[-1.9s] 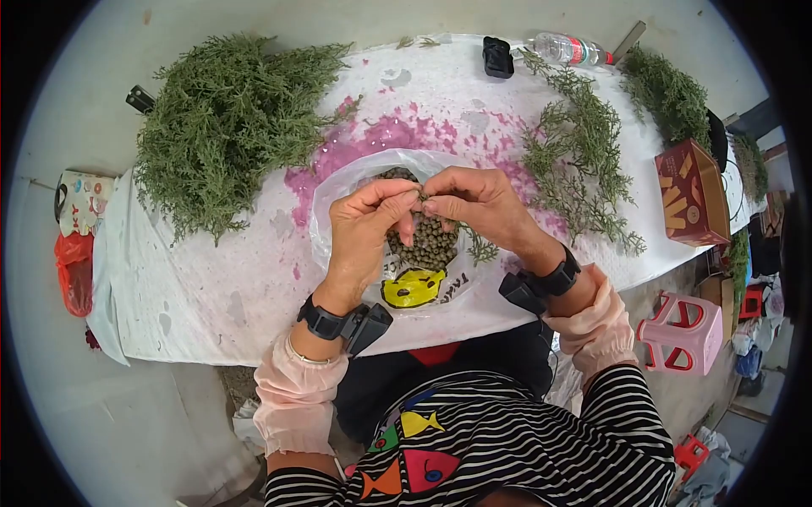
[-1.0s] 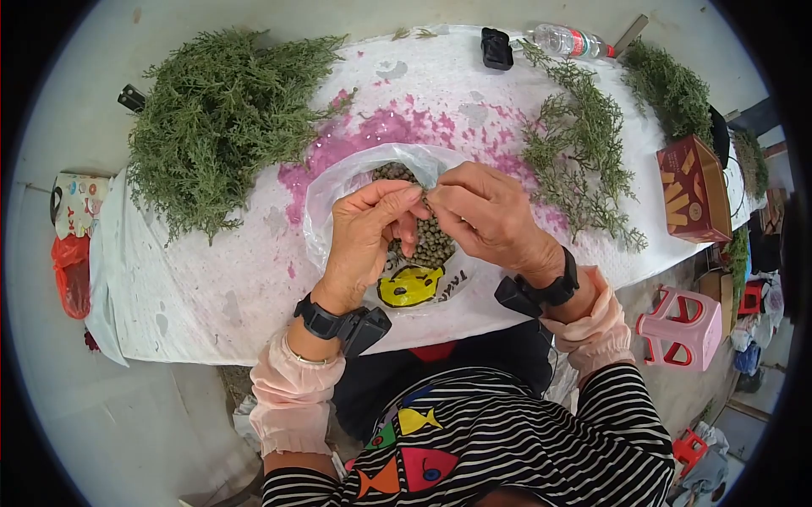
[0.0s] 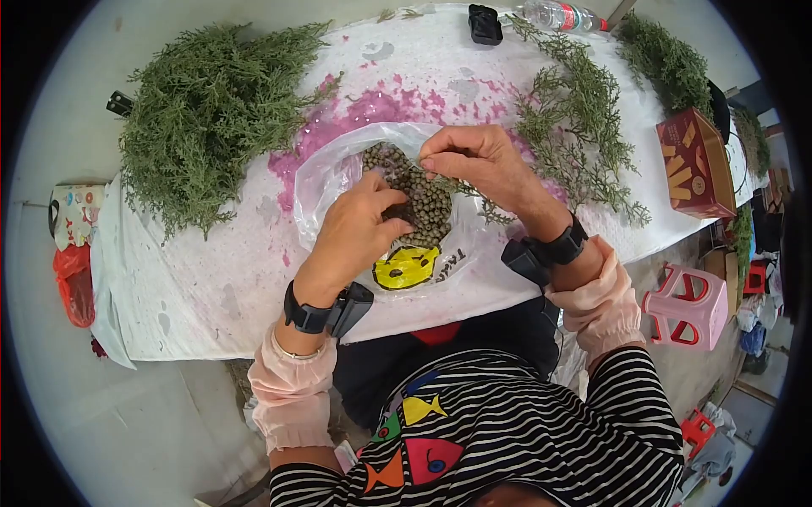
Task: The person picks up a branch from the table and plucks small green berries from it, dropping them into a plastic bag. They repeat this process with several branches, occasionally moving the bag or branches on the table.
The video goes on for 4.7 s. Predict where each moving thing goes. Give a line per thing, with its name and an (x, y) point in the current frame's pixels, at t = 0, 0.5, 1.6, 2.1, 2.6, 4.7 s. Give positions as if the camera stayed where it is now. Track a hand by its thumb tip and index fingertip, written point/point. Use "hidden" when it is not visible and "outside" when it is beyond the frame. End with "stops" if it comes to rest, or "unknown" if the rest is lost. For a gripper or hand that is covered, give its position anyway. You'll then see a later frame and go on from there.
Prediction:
green cypress sprig: (472, 194) (465, 199) (456, 210) (453, 211) stops
left hand: (403, 218)/(402, 203) (388, 213)/(396, 203) (386, 175)/(401, 162) (389, 175)/(402, 161) stops

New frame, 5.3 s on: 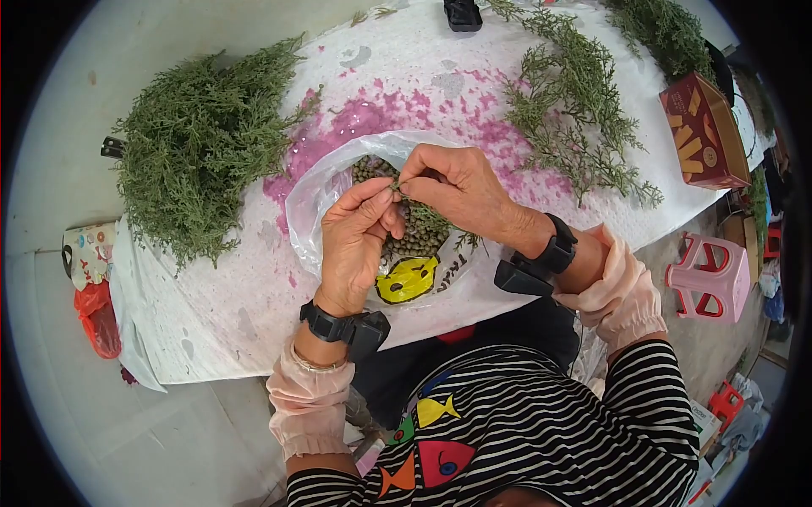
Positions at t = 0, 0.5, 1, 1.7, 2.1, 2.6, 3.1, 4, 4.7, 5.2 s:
green cypress sprig: (439, 222) (438, 224) (441, 224) (432, 223) (431, 222) (433, 218) (439, 226) (190, 157) hidden hidden

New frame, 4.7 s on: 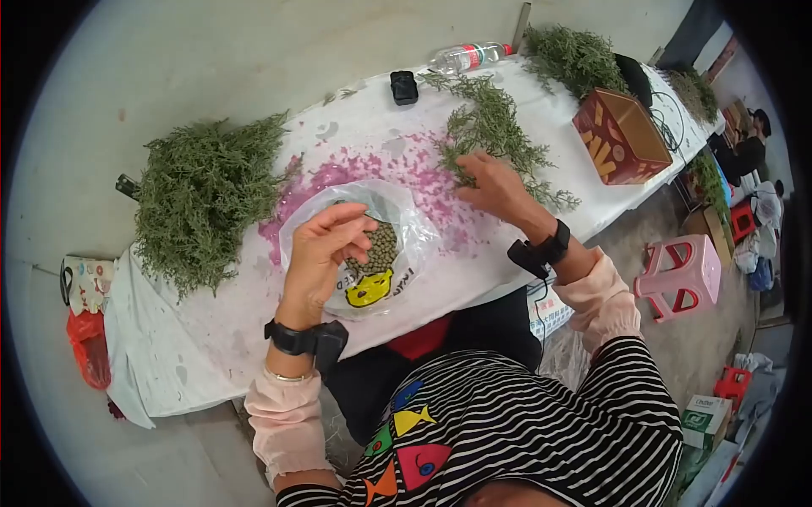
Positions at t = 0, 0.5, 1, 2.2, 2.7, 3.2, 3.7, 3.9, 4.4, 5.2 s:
green cypress sprig: hidden (461, 145) (460, 166) (390, 261) (374, 257) (392, 227) (402, 229) (400, 228) (390, 230) (389, 234)
left hand: (354, 221)/(361, 207) (427, 203)/(426, 190) (461, 201)/(456, 206) (347, 227)/(347, 215) (331, 227)/(337, 226) (352, 244)/(354, 245) (368, 253)/(371, 248) (350, 228)/(355, 225) (338, 207)/(346, 199) (341, 213)/(345, 206)
right hand: (470, 188)/(461, 165) (466, 176)/(457, 166) (541, 124)/(529, 112) (360, 252)/(363, 223) (359, 234)/(343, 220) (358, 201)/(354, 197) (369, 194)/(364, 198) (366, 196)/(363, 201) (365, 202)/(362, 204) (366, 208)/(363, 210)

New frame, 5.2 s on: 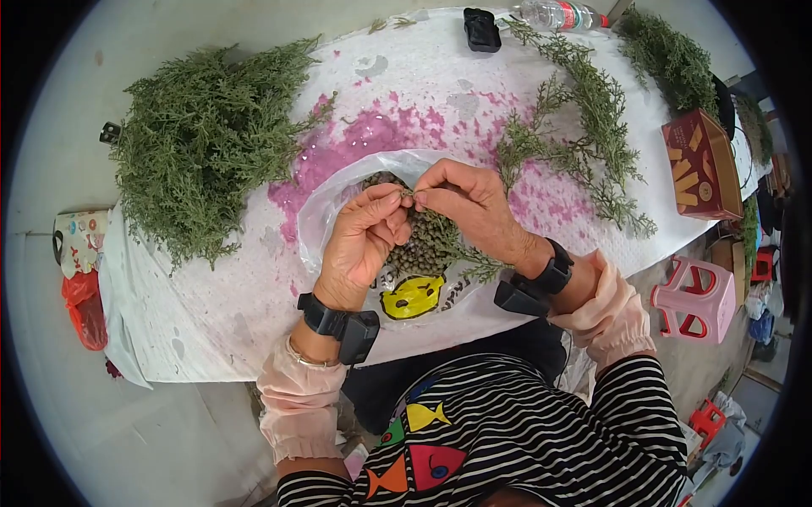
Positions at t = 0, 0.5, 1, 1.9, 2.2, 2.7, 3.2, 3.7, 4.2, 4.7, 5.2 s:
green cypress sprig: (453, 241) (453, 242) (453, 243) (448, 243) (449, 244) (451, 245) (454, 247) (453, 241) (140, 126) hidden hidden
green cypress sprig: hidden hidden hidden hidden hidden hidden hidden hidden hidden (543, 137) (544, 186)
left hand: (387, 196)/(395, 187) (392, 196)/(397, 189) (394, 197)/(404, 189) (391, 195)/(398, 188) (392, 196)/(401, 189) (395, 196)/(404, 191) (401, 199)/(408, 192) (394, 206)/(406, 184) (105, 144)/(114, 131) (352, 215)/(365, 183) (530, 172)/(527, 172)
right hand: (426, 198)/(422, 199) (426, 198)/(422, 199) (425, 198)/(423, 198) (420, 197)/(416, 196) (422, 197)/(420, 198) (424, 198)/(422, 199) (425, 198)/(424, 196) (439, 176)/(429, 174) (532, 148)/(530, 120) (546, 146)/(542, 105) (556, 212)/(552, 174)

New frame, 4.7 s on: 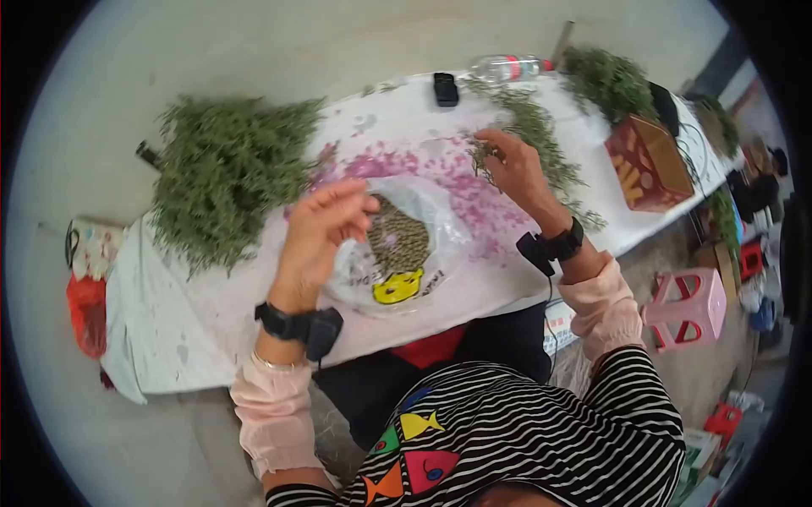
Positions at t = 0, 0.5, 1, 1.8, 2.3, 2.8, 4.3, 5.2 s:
green cypress sprig: (486, 157) (485, 185) (444, 177) (406, 243) (424, 265) (447, 267) (443, 213) (456, 211)
left hand: (355, 199)/(363, 185) (472, 175)/(472, 178) (421, 163)/(424, 164) (398, 219)/(400, 225) (400, 240)/(414, 232) (425, 234)/(438, 223) (381, 228)/(366, 202) (338, 212)/(336, 190)
right hand: (489, 164)/(481, 134) (498, 203)/(489, 176) (503, 215)/(494, 197) (396, 211)/(386, 205) (412, 216)/(389, 218) (436, 210)/(422, 210) (416, 182)/(409, 186) (423, 171)/(423, 169)

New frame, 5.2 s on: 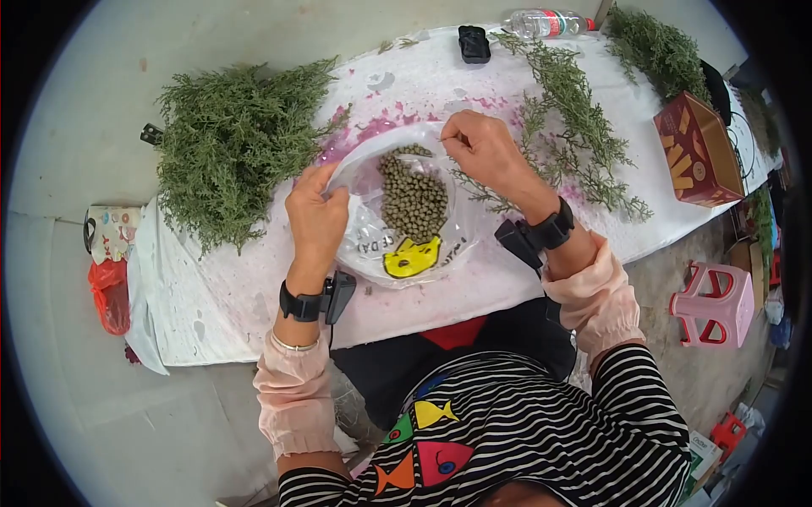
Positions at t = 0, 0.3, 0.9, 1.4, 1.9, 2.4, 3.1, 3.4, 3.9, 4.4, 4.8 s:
green cypress sprig: (482, 189) (483, 190) (482, 177) (469, 198) (467, 200) (443, 210) stops
left hand: (343, 190)/(340, 164) (319, 215)/(315, 192) (321, 185)/(308, 163) (396, 205)/(397, 194) (385, 171)/(392, 163) (386, 182)/(398, 173) (385, 182)/(394, 172) (386, 182)/(394, 174) stops
right hand: (442, 140)/(443, 138) (450, 147)/(448, 146) (451, 126)/(449, 123) (431, 158)/(429, 166) (427, 161)/(425, 162) (418, 183)/(416, 181) stops

